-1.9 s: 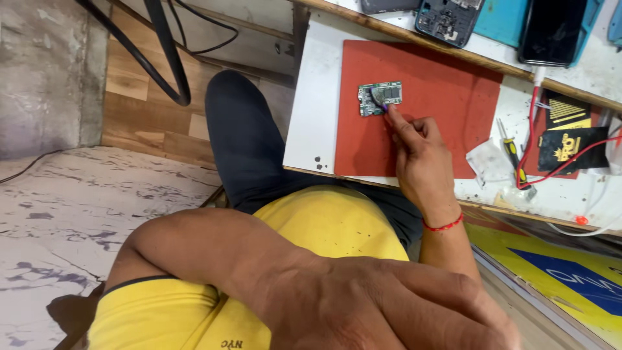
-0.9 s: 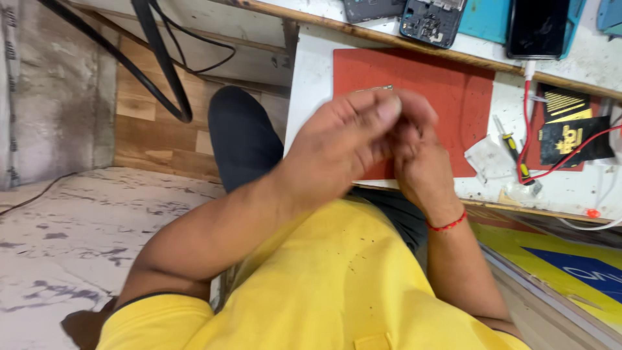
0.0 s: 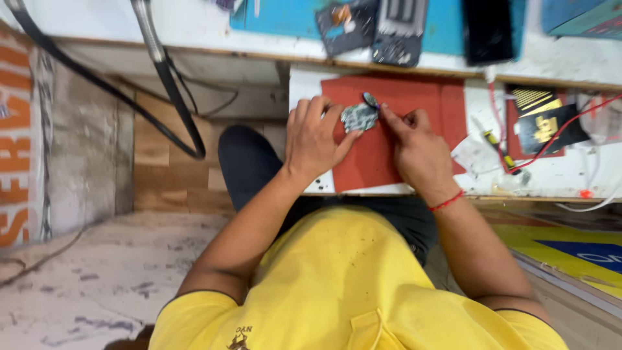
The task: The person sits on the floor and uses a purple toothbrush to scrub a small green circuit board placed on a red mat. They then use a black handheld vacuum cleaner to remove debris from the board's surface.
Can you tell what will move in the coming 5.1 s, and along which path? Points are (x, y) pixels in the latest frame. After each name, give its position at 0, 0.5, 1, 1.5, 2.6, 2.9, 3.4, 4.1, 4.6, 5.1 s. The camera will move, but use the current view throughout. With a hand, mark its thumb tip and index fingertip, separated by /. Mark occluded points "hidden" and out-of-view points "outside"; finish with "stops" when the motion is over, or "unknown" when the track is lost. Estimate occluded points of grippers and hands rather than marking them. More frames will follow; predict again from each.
purple toothbrush: (376, 107) (374, 118) (376, 120) (371, 124) (370, 119) (367, 118) (348, 118) (339, 120) (342, 108) (376, 113)
small green circuit board: (359, 118) (355, 127) (356, 129) (362, 123) (353, 127) (356, 122) (350, 106) (349, 107) (349, 107) (350, 114)
left hand: (353, 131)/(342, 106) (350, 146)/(339, 122) (352, 146)/(340, 120) (354, 146)/(342, 122) (349, 143)/(337, 119) (351, 141)/(339, 116) (344, 127)/(329, 101) (341, 127)/(328, 96) (335, 129)/(334, 93) (341, 131)/(331, 97)
right hand: (395, 144)/(373, 118) (389, 156)/(372, 127) (394, 157)/(374, 127) (390, 157)/(373, 127) (387, 154)/(367, 124) (390, 151)/(370, 122) (384, 141)/(362, 111) (379, 135)/(355, 110) (371, 143)/(349, 112) (384, 150)/(367, 117)

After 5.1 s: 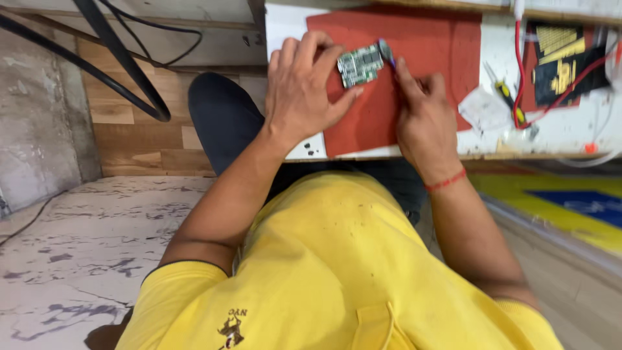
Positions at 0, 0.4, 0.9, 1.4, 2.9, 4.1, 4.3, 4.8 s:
purple toothbrush: (393, 61) (369, 68) (386, 41) (386, 51) (365, 65) (357, 75) (371, 65) (363, 73)
small green circuit board: (361, 65) (359, 60) (359, 60) (360, 65) (364, 53) (365, 59) stops
left hand: (351, 87)/(337, 44) (354, 86)/(339, 55) (356, 87)/(338, 54) (357, 86)/(339, 53) outside (355, 87)/(341, 55) stops
right hand: (402, 107)/(382, 67) (396, 103)/(373, 65) (403, 92)/(377, 59) (398, 97)/(376, 61) (396, 104)/(377, 71) (397, 100)/(372, 69) stops

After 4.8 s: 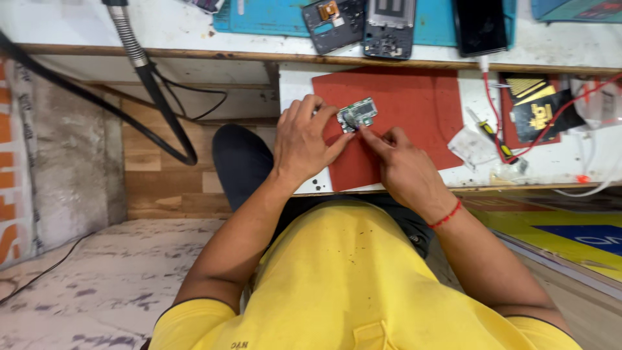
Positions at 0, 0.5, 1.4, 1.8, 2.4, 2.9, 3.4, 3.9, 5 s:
purple toothbrush: (358, 124) (370, 116) (354, 128) (369, 111) (375, 125) (375, 119) (377, 110) (377, 107) (370, 118)
right hand: (393, 148)/(369, 117) (399, 150)/(375, 117) (393, 149)/(369, 120) (395, 148)/(370, 119) (406, 163)/(386, 123) (404, 158)/(379, 122) (394, 149)/(371, 118) (396, 147)/(371, 118) (402, 154)/(375, 119)

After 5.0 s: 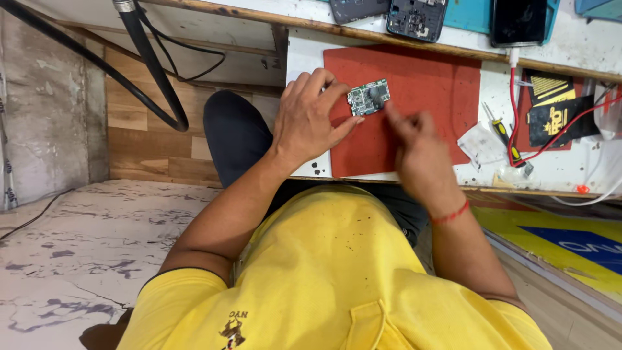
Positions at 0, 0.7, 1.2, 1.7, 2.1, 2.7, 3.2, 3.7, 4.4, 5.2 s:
purple toothbrush: (382, 102) (373, 97) (377, 97) (391, 85) (360, 111) (389, 90) (378, 100) (365, 107) (365, 107) (375, 94)
right hand: (409, 142)/(387, 104) (402, 129)/(378, 100) (399, 134)/(377, 103) (407, 126)/(382, 97) (399, 133)/(375, 103) (410, 137)/(388, 101) (403, 133)/(379, 104) stops

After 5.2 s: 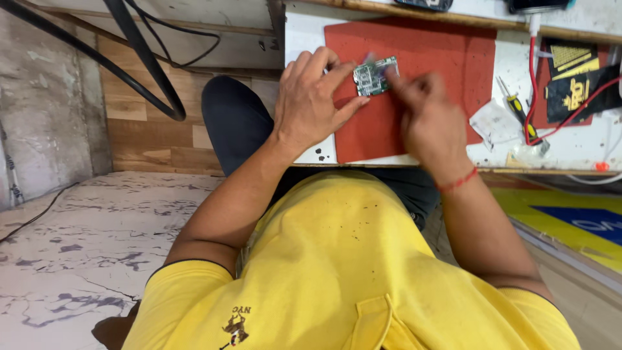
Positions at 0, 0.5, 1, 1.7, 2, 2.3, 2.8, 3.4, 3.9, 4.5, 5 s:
purple toothbrush: (381, 70) (380, 103) (381, 81) (391, 66) (363, 88) (370, 89) (384, 79) (385, 73) (405, 62) (388, 83) (398, 63)
left hand: (364, 104)/(353, 67) (364, 106)/(350, 56) (364, 108)/(357, 70) (369, 102)/(350, 70) (369, 102)/(353, 62) (369, 102)/(353, 63) (373, 101)/(357, 64) (370, 104)/(357, 65) (376, 105)/(359, 65) stops
right hand: (410, 111)/(386, 78) (404, 131)/(382, 95) (404, 128)/(385, 91) (410, 109)/(386, 75) (403, 113)/(380, 79) (406, 114)/(384, 81) (412, 113)/(390, 79) (408, 112)/(385, 80) (417, 107)/(397, 73) (417, 110)/(389, 78) (421, 102)/(392, 72)

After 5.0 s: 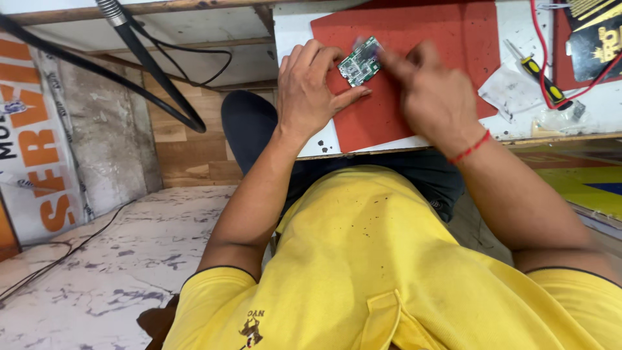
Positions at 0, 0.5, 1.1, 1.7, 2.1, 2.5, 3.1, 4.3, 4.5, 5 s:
purple toothbrush: (373, 50) (383, 46) (373, 76) (418, 56) (455, 40) (454, 48) (504, 4) stops
small green circuit board: (361, 62) (361, 65) (362, 56) (367, 59) (368, 53) (368, 53) (368, 53) (370, 56) (366, 41) (351, 29)
black hot-air gun with hose: hidden hidden hidden hidden hidden outside (310, 108) (286, 82) (288, 78) (274, 58)
left hand: (366, 93)/(342, 59) (365, 94)/(341, 63) (358, 87)/(339, 56) (360, 85)/(339, 60) outside outside (333, 115)/(322, 81) (296, 55)/(300, 60) (299, 50)/(301, 60) (293, 35)/(290, 33)
right hand: (408, 86)/(375, 60) (412, 86)/(380, 59) (410, 105)/(382, 63) (435, 75)/(432, 48) (452, 64)/(463, 33) (451, 69)/(468, 37) (356, 112)/(355, 74) (389, 64)/(371, 25) (383, 54)/(368, 14) (372, 40)/(356, 2)

